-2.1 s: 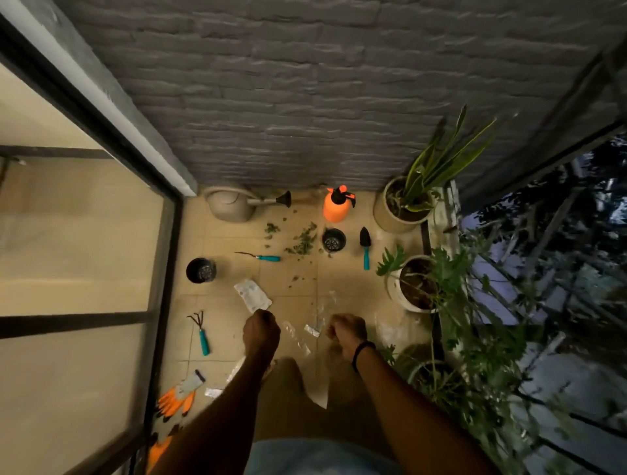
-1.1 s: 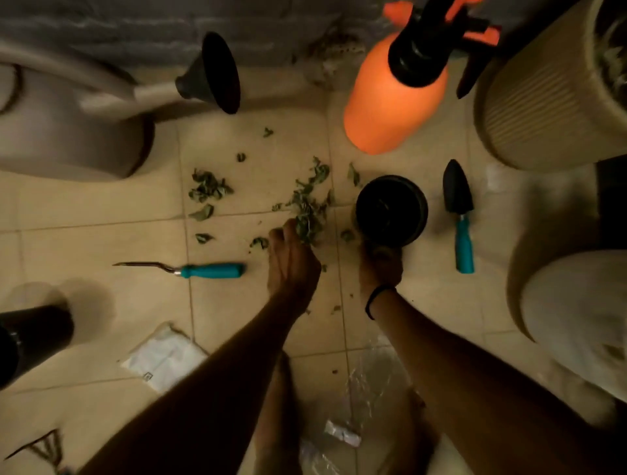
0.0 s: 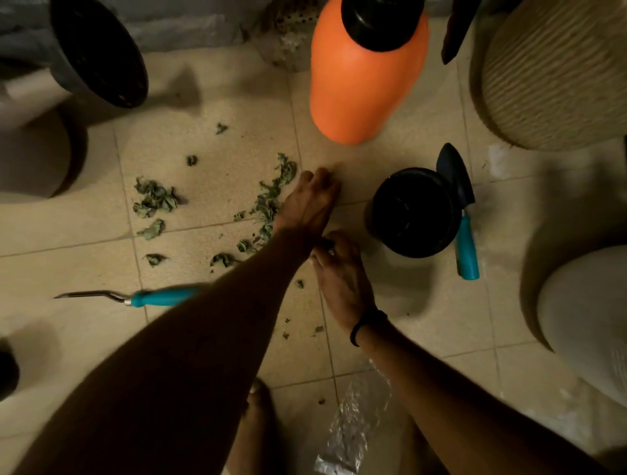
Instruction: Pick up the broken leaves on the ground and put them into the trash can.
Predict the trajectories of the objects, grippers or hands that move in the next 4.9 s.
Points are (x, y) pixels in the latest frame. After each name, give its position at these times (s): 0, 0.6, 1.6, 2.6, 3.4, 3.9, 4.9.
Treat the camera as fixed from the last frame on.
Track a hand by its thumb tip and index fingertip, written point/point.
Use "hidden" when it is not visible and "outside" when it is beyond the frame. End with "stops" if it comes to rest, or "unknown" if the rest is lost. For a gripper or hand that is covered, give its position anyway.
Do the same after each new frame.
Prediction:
left hand: (326, 202)/(336, 182) (176, 183)/(176, 173) (134, 227)/(135, 216) unknown
right hand: (325, 259)/(317, 247) (248, 164)/(243, 148) (167, 201)/(150, 179) unknown

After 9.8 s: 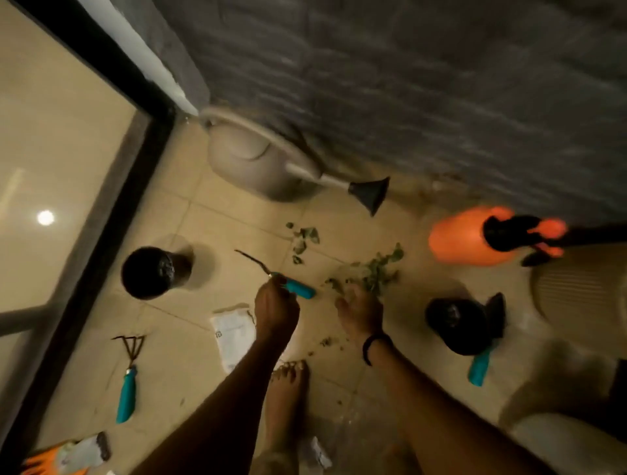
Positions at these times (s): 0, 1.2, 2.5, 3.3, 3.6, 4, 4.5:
bunch of dark leaf scraps: (303, 238) hidden (344, 295) (341, 316) outside hidden hidden
bunch of wilted green leaves: (382, 264) (375, 264) (374, 288) (400, 308) outside hidden hidden
left hand: (291, 292)/(286, 277) (328, 261)/(330, 252) (337, 287)/(337, 270) (340, 324)/(337, 317) outside unknown
right hand: (335, 293)/(343, 281) (385, 264)/(383, 256) (386, 288)/(377, 279) (414, 320)/(413, 312) outside unknown

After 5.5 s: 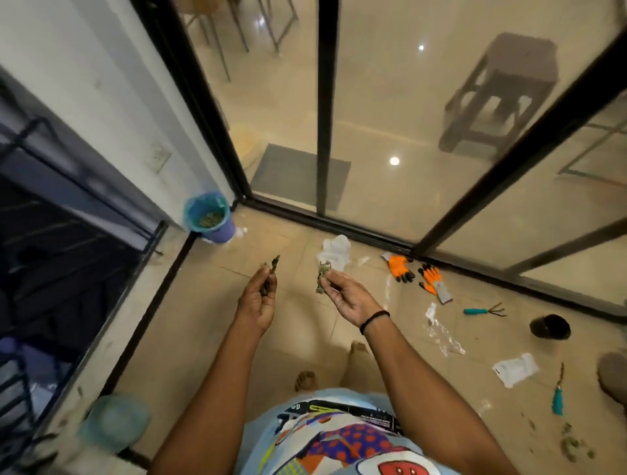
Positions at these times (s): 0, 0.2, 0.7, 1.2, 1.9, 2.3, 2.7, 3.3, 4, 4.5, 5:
bunch of dark leaf scraps: (270, 272) (237, 257) (188, 213) (184, 214) hidden hidden hidden hidden hidden hidden hidden
bunch of wilted green leaves: (322, 275) (285, 251) (219, 202) (202, 213) hidden hidden hidden hidden hidden hidden hidden
left hand: (268, 269)/(266, 269) (236, 256)/(234, 257) (186, 210)/(185, 212) (184, 210)/(183, 212) (167, 209)/(183, 212) (183, 198)/(192, 208) (240, 232)/(241, 239) (339, 280)/(337, 284) (491, 348)/(483, 348) (581, 398)/(583, 406) outside
right hand: (327, 275)/(327, 272) (289, 252)/(289, 250) (219, 202)/(215, 199) (202, 209)/(204, 211) (203, 208)/(204, 208) (205, 204)/(205, 199) (262, 252)/(263, 250) (353, 325)/(356, 321) (498, 404)/(502, 408) (595, 456)/(593, 453) outside

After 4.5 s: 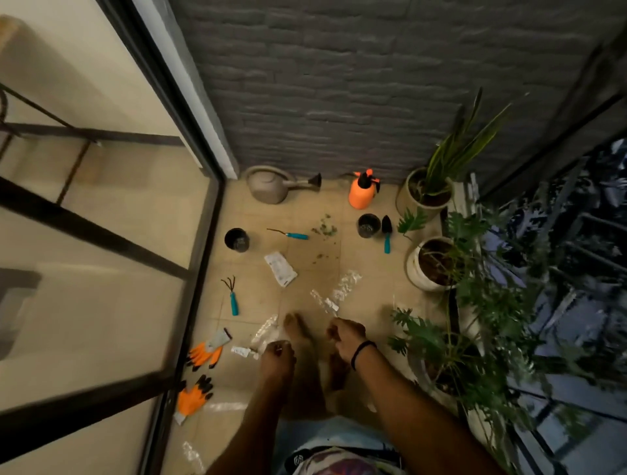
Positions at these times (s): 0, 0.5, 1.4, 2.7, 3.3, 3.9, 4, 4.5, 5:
pinch of broken leaf bits: (322, 230) (322, 230) (322, 232) (314, 248) (313, 244) (299, 224) (293, 219) (234, 254) outside
pinch of green leaf fragments: (327, 216) (327, 216) (327, 216) (322, 215) (325, 223) (329, 215) (326, 208) (285, 226) (196, 394)
left hand: (287, 342)/(293, 346) (285, 245)/(285, 248) (317, 236)/(322, 222) (313, 246)/(313, 246) (311, 242)/(312, 241) (297, 223)/(297, 222) (290, 219)/(290, 218) (236, 256)/(237, 256) outside
right hand: (331, 325)/(329, 323) (338, 246)/(336, 248) (327, 235)/(326, 226) (319, 224)/(322, 211) (328, 227)/(327, 229) (327, 221)/(327, 222) (324, 215)/(323, 216) (285, 236)/(284, 239) (202, 419)/(202, 416)

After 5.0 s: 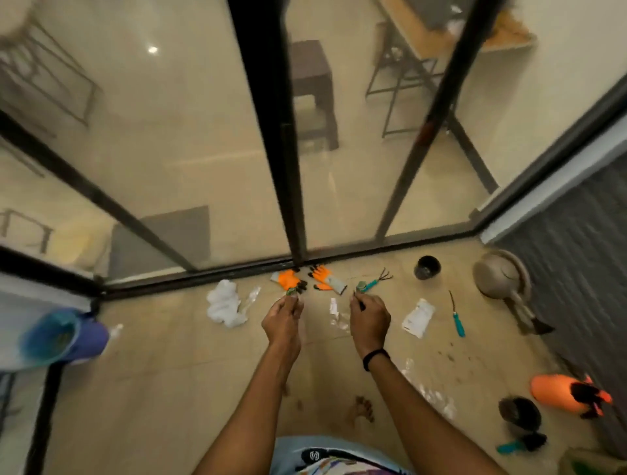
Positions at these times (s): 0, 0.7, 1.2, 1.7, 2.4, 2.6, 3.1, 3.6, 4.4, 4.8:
pinch of broken leaf bits: (291, 293) outside outside hidden hidden hidden hidden hidden hidden hidden
pinch of green leaf fragments: (360, 289) (28, 323) (12, 338) hidden hidden hidden hidden hidden hidden hidden
left hand: (290, 300)/(287, 299) outside outside (31, 356)/(33, 354) outside (17, 347)/(27, 347) (160, 342)/(164, 342) (268, 308)/(271, 312) (415, 326)/(414, 330) (471, 327)/(472, 332)
right hand: (346, 301)/(345, 300) (31, 335)/(36, 338) (9, 345)/(14, 345) (47, 350)/(49, 347) (9, 347)/(14, 344) (42, 354)/(47, 351) (179, 374)/(178, 372) (277, 360)/(279, 360) (447, 378)/(450, 379) (487, 376)/(491, 376)

